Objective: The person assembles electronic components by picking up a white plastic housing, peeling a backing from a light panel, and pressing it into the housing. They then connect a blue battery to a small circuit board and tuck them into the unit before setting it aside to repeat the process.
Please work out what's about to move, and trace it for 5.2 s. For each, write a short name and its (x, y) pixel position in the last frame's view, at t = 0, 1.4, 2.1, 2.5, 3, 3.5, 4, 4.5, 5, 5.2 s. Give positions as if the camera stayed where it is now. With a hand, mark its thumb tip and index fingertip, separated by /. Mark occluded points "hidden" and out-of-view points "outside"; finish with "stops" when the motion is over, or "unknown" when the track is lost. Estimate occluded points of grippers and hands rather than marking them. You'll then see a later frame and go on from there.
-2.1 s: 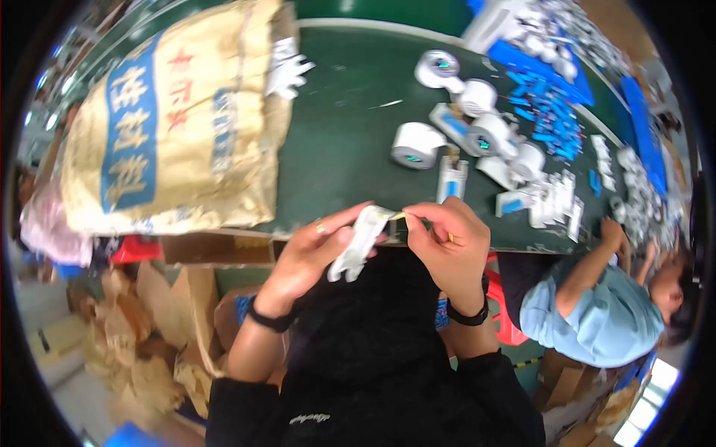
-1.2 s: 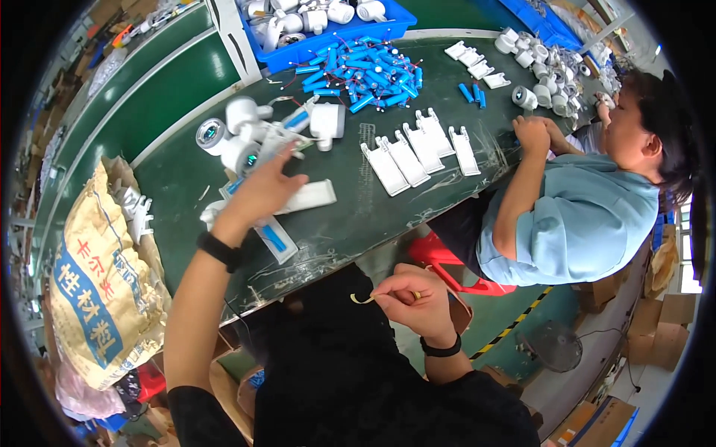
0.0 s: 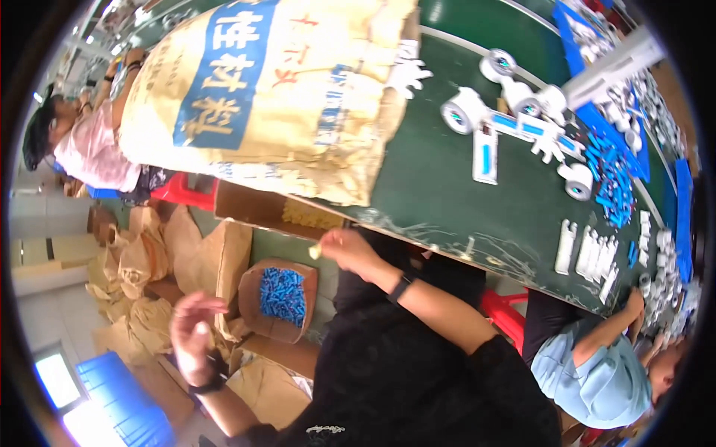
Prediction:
white lamp assembly with blue battery: (462, 112) (472, 106) (450, 82) (462, 81) (464, 83) (469, 83) (467, 101) (472, 106) (479, 107) (509, 114)
white lamp assembly with blue battery: (577, 181) (577, 181) (587, 181) (577, 174) (545, 160) (550, 156) (551, 180) (535, 186) (543, 185) (569, 161)
left hand: (207, 325)/(200, 292) (450, 136)/(467, 80) (431, 110)/(417, 104) (433, 118)/(422, 104) (430, 129)/(420, 116) (431, 132)/(422, 121) (412, 143)/(405, 130) (405, 129)/(395, 119) (407, 138)/(400, 125) (432, 96)/(430, 98)
right hand: (320, 252)/(321, 250) (455, 187)/(479, 156) (545, 172)/(561, 155) (531, 166)/(539, 157) (483, 170)/(491, 156) (483, 176)/(490, 166) (475, 200)/(480, 182) (460, 197)/(465, 187) (458, 197)/(464, 187) (495, 146)/(494, 141)

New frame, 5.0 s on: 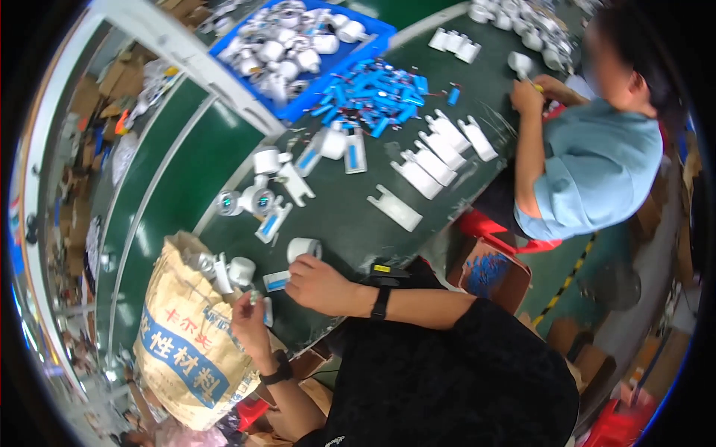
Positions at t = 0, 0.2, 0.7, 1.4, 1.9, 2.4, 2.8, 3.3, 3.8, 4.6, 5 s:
white lamp assembly with blue battery: (241, 270) (241, 292) (162, 203) (132, 247) stops
white lamp assembly with blue battery: (303, 250) (271, 270) (166, 184) (157, 223) stops
white lamp assembly with blue battery: (229, 203) (229, 203) (229, 203) (232, 205) (215, 235) (227, 234) (228, 234) (232, 231) (232, 231) (233, 232) (221, 224)
left hand: (260, 298)/(252, 294) (232, 283)/(235, 280) (159, 184)/(162, 191) (245, 212)/(241, 188) (245, 244)/(236, 227) (255, 243)/(255, 235) (261, 242)/(258, 236) (263, 245)/(260, 237) (263, 244)/(261, 236) (264, 244)/(261, 236) (249, 217)/(255, 221)
right hand: (302, 297)/(298, 288) (273, 262)/(271, 257) (192, 156)/(194, 149) (285, 168)/(278, 163) (294, 183)/(290, 176) (295, 208)/(289, 198) (294, 210)/(292, 203) (295, 215)/(297, 210) (293, 213)/(295, 208) (295, 215)/(297, 209) (258, 212)/(253, 201)

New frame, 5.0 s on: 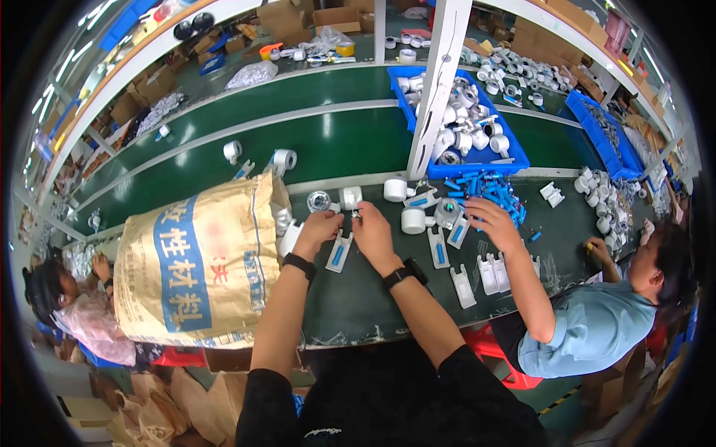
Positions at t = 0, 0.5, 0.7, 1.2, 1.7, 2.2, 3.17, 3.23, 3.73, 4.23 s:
white lamp assembly with blue battery: (319, 202) (291, 133) (263, 152) stops
white lamp assembly with blue battery: (350, 198) (317, 117) (287, 134) stops
white lamp assembly with blue battery: (395, 190) (395, 190) (395, 190) (349, 201) (344, 210) (336, 209) (332, 211) (332, 211) (333, 212) (335, 190)
white lamp assembly with blue battery: (414, 221) (414, 221) (414, 221) (356, 255) (338, 271) (337, 270) hidden hidden hidden (347, 253)
left hand: (342, 216)/(341, 223) (295, 165)/(294, 157) (341, 159)/(334, 149) (350, 215)/(342, 187) (355, 223)/(357, 202) (356, 222)/(353, 215) (355, 224)/(352, 218) (355, 225)/(352, 218) (356, 225)/(353, 219) (349, 191)/(345, 184)
right hand: (356, 218)/(359, 208) (309, 159)/(309, 145) (362, 207)/(363, 190) (355, 274)/(362, 246) (375, 261)/(372, 242) (377, 265)/(375, 255) unknown

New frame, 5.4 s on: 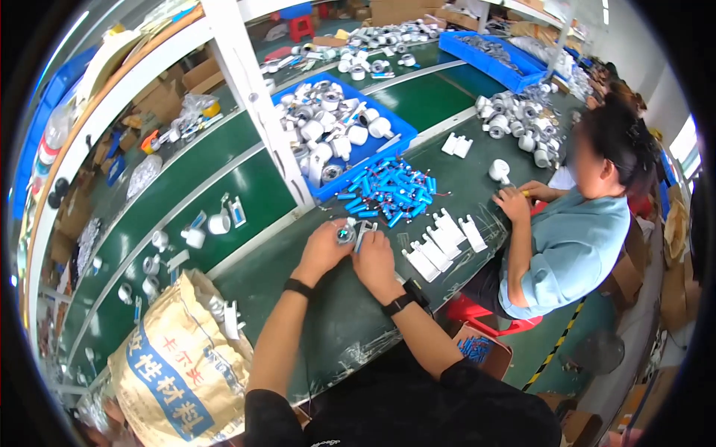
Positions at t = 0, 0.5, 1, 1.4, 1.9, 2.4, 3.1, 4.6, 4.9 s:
white lamp assembly with blue battery: (345, 235) (279, 298) (281, 300) (282, 300) (287, 302) (288, 302) (284, 303) (269, 294) (226, 233)
white plastic housing: hidden hidden (235, 304) (272, 339) (300, 357) (302, 360) (303, 360) (302, 358) (310, 364)
yellow backing strip: hidden hidden hidden (275, 343) (302, 361) (305, 365) (305, 365) (305, 364) (315, 371)
left hand: (351, 247)/(344, 221) (266, 309)/(259, 280) (243, 313)/(229, 307) (266, 339)/(272, 338) (308, 367)/(302, 353) (309, 374)/(303, 361) (306, 378)/(306, 374) (307, 377)/(307, 371) (316, 380)/(315, 376)
right hand: (355, 252)/(368, 237) (314, 287)/(311, 277) (317, 294)/(317, 287) (321, 295)/(318, 287) (327, 293)/(327, 283) (326, 292)/(326, 285) (323, 293)/(325, 286) (280, 301)/(275, 271) (233, 241)/(239, 221)

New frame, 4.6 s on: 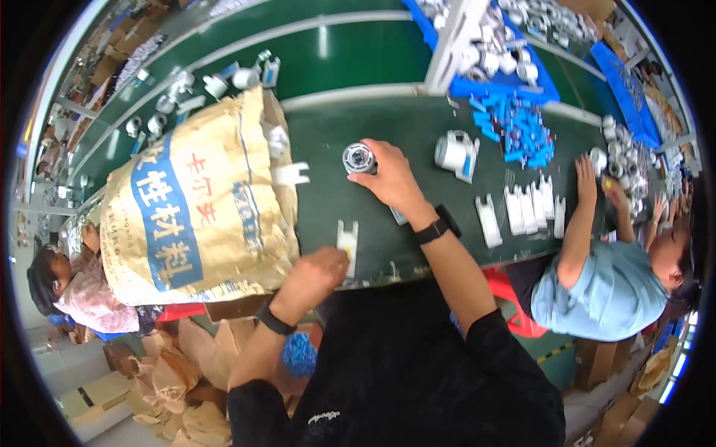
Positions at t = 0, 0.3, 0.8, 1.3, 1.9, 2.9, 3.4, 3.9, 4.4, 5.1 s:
white plastic housing: (489, 221) (489, 221) (489, 221) (489, 221) (489, 221) (531, 204) (544, 201) stops
white lamp assembly with blue battery: (359, 159) (325, 75) (295, 62) stops
white lamp assembly with blue battery: (451, 153) (451, 153) (451, 153) (451, 153) (451, 153) (452, 157) (398, 208) (332, 177) (327, 169) (330, 159)
white plastic housing: (347, 248) (351, 259) (346, 242) (351, 244) (466, 230) (513, 201) (532, 200) stops
yellow backing strip: (346, 256) (350, 268) (308, 286) (262, 304) hidden hidden hidden hidden hidden hidden
bunch of white plastic housings: (529, 207) (529, 207) (529, 207) (529, 207) (529, 207) (556, 200) (562, 193) stops
left hand: (340, 271)/(343, 265) (347, 280)/(348, 274) (342, 261)/(344, 254) (254, 307)/(252, 302) (268, 290)/(263, 286) (458, 179)/(448, 121) (392, 226)/(407, 181) (318, 190)/(338, 157) (326, 190)/(337, 157) (258, 159)/(257, 142)
right hand: (352, 174)/(364, 139) (321, 90)/(338, 74) (344, 262)/(341, 205) (367, 267)/(352, 232) (463, 250)/(470, 222) (506, 204)/(529, 191) (445, 186)/(451, 160) (390, 188)/(389, 173) (374, 183)/(373, 167) (372, 164)/(378, 158)

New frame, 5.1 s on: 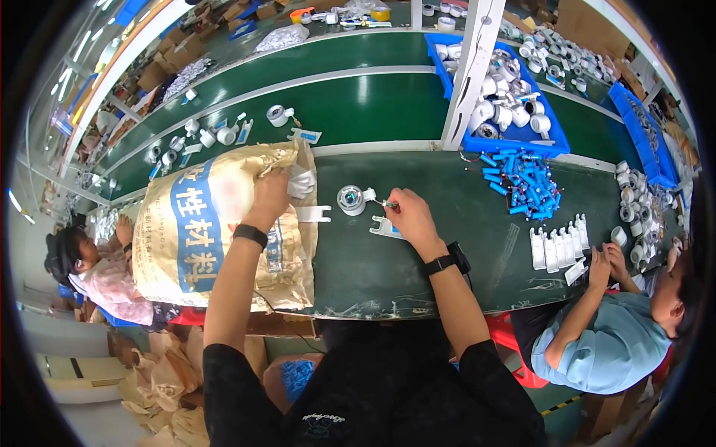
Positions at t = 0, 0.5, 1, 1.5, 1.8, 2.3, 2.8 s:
white lamp assembly with blue battery: (351, 200) (350, 201) (352, 198) (360, 196) (349, 172) (305, 114) (305, 114)
white plastic housing: (313, 213) (332, 224) (349, 261) (344, 260) (340, 262) (339, 258) (394, 259)
left hand: (289, 193)/(289, 177) (327, 232)/(325, 221) (340, 260)/(335, 249) (345, 260)/(338, 247) (364, 289)/(340, 248) (362, 283)/(335, 249) (381, 287)/(374, 253)
right hand: (388, 208)/(393, 203) (386, 208)/(392, 205) (390, 208)/(394, 203) (388, 212)/(394, 186) (349, 186)/(357, 158) (331, 179)/(338, 157) (395, 269)/(399, 249)

